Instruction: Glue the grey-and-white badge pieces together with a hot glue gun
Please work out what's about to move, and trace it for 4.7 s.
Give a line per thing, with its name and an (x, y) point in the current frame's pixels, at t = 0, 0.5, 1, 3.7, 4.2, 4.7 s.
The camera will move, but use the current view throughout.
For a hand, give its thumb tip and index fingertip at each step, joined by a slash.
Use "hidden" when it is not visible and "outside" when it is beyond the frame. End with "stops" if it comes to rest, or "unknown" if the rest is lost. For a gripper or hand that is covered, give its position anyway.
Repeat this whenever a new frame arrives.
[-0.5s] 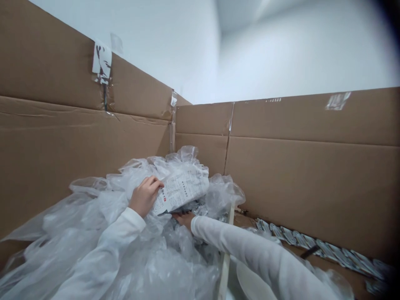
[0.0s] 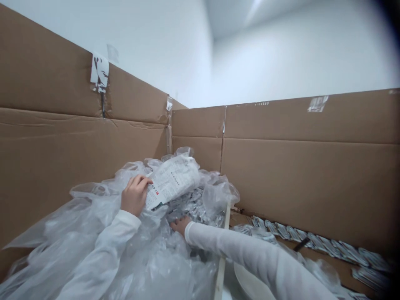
small clear bag of badge pieces: hidden (199, 199) (255, 221) hidden hidden hidden
left hand: (148, 184)/(153, 184) (142, 180)/(148, 181) (144, 178)/(148, 179) (143, 180)/(147, 182) (143, 179)/(146, 181) (142, 179)/(145, 179)
right hand: (178, 236)/(172, 225) (212, 205)/(203, 192) (264, 238)/(255, 218) unknown

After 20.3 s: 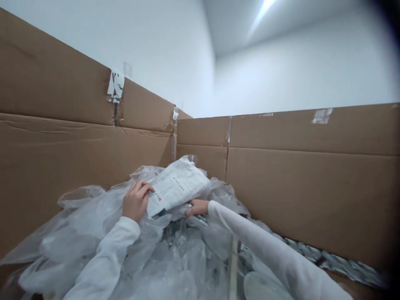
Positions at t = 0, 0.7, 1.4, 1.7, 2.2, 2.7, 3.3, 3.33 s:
folded newspaper: (177, 185) (197, 232) (219, 255) (216, 261) (210, 271) stops
small clear bag of badge pieces: (182, 212) (254, 219) hidden hidden hidden hidden hidden hidden
small clear bag of badge pieces: hidden hidden hidden hidden hidden (284, 252) (293, 256) (298, 260)
left hand: (147, 190)/(153, 192) (188, 221)/(192, 219) (249, 266)/(227, 258) unknown
right hand: (190, 213)/(190, 211) (251, 224)/(254, 217) outside outside outside outside outside outside

